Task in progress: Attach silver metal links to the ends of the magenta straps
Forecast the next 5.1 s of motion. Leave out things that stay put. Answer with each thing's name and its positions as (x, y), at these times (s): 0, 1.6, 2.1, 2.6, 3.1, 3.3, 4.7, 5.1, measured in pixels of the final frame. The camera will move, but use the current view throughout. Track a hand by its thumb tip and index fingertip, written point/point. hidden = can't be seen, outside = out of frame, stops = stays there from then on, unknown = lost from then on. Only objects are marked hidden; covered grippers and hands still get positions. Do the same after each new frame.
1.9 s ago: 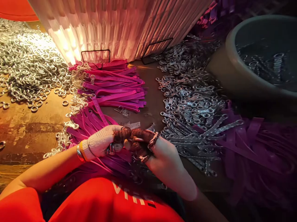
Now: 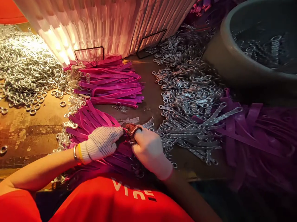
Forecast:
silver metal link: (132, 134) (149, 124) hidden hidden hidden hidden hidden hidden
silver metal link: hidden hidden (155, 140) (151, 142) (146, 138) (146, 137) (136, 130) (153, 132)
magenta strap: (100, 120) (109, 121) hidden hidden hidden hidden hidden hidden
magenta strap: hidden hidden hidden hidden hidden (112, 100) (101, 112) (121, 108)
handful of silver rings: hidden hidden (123, 146) (133, 147) hidden hidden hidden (111, 125)
left hand: (115, 139)/(122, 139) (132, 109)/(127, 112) (149, 137)/(138, 143) (150, 137)/(141, 138) unknown
right hand: (138, 140)/(132, 139) (180, 133)/(172, 133) (155, 145)/(140, 126) (147, 145)/(147, 143) (161, 129)/(152, 125) (158, 127)/(148, 120) (135, 136)/(133, 136) (182, 140)/(175, 139)

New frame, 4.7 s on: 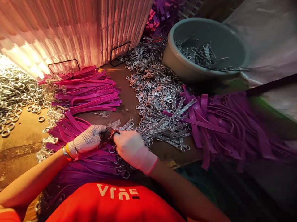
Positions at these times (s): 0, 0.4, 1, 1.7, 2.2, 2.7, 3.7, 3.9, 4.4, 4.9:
silver metal link: (116, 134) (130, 134) hidden hidden hidden hidden hidden hidden hidden hidden
silver metal link: hidden hidden (115, 143) (109, 144) (115, 144) (117, 143) (123, 136) (119, 125) (114, 128) (116, 131)
magenta strap: (80, 124) (98, 117) (84, 119) (84, 119) (84, 119) (84, 119) hidden hidden hidden hidden
handful of silver rings: hidden (91, 134) (99, 150) hidden hidden hidden hidden hidden hidden hidden
left hand: (110, 136)/(111, 140) (99, 118)/(103, 122) (112, 134)/(113, 132) (108, 136)/(106, 142) (111, 141)/(110, 144) (111, 139)/(109, 143) (111, 117)/(111, 116) (113, 120)/(110, 126) (107, 129)/(105, 134) (109, 135)/(110, 138)
right hand: (117, 140)/(116, 141) (158, 136)/(153, 136) (120, 143)/(108, 132) (119, 142)/(106, 134) (121, 144)/(107, 134) (123, 148)/(119, 145) (130, 129)/(121, 127) (123, 131)/(117, 131) (119, 135)/(115, 135) (125, 138)/(119, 138)

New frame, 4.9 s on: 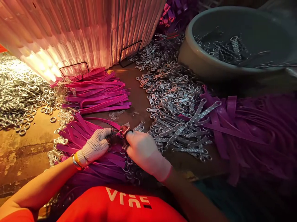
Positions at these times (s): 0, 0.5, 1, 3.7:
silver metal link: (125, 135) (125, 141) (140, 142) hidden
left hand: (118, 138)/(119, 142) (113, 143)/(119, 143) (113, 138)/(118, 129) (127, 100)/(126, 99)
right hand: (135, 143)/(128, 142) (122, 145)/(124, 148) (173, 140)/(169, 142) (148, 137)/(141, 139)

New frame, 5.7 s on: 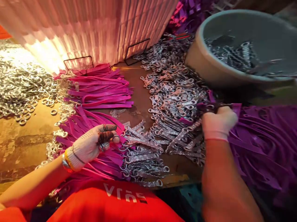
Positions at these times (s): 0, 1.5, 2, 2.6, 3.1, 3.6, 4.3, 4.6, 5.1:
silver metal link: hidden (122, 145) (139, 141) (132, 139) (120, 134) (120, 131) (139, 134) hidden hidden
silver metal link: (211, 115) (211, 115) (211, 115) (211, 115) (211, 115) (211, 115) (211, 115) (182, 124) (131, 139)
magenta strap: hidden hidden hidden (92, 112) (98, 114) (95, 115) (99, 113) stops
handful of silver rings: (104, 146) hidden hidden hidden hidden hidden (95, 133) (102, 145) (100, 148)
left hand: (114, 134)/(114, 128) (117, 139)/(118, 131) unknown

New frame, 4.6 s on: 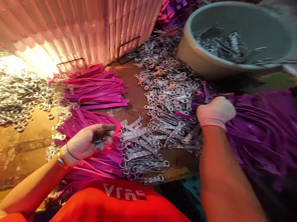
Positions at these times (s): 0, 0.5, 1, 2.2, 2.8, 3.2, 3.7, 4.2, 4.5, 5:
silver metal link: (176, 119) (127, 138) (119, 144) (128, 135) (120, 126) (118, 129) (117, 130) (116, 135) (134, 135) hidden
left hand: (107, 130)/(113, 128) (106, 134)/(112, 129) (112, 137)/(114, 127) unknown
right hand: (203, 102)/(211, 103) (143, 130)/(132, 122) (127, 147)/(118, 142) (136, 131)/(127, 128) (124, 128)/(120, 128) (125, 133)/(120, 132) (126, 133)/(120, 132) (118, 139)/(119, 138) (154, 125)/(149, 121) (171, 115)/(163, 114)

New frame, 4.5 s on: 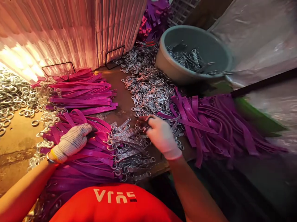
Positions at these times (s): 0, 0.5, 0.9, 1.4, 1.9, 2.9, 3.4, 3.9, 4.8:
silver metal link: hidden (155, 135) (109, 145) (105, 148) (109, 146) (110, 144) (121, 127) (105, 133) (110, 131)
magenta strap: (81, 115) (74, 117) (74, 117) (74, 117) (74, 117) (74, 117) hidden hidden hidden
magenta strap: hidden hidden hidden hidden hidden hidden (83, 114) (86, 125) (75, 125)
handful of silver rings: hidden (88, 151) (88, 153) (89, 157) (89, 161) hidden hidden hidden hidden
left hand: (94, 134)/(97, 130) (93, 134)/(99, 130) (98, 149)/(100, 123) (101, 151)/(103, 123) (103, 140)/(107, 143) (106, 144)/(101, 146) (92, 120)/(93, 121) unknown
right hand: (141, 126)/(137, 123) (155, 116)/(149, 115) (111, 143)/(100, 134) (107, 147)/(94, 137) (115, 143)/(105, 140) (116, 148)/(108, 145) (123, 126)/(119, 125) (108, 131)/(107, 132) (117, 133)/(111, 134)

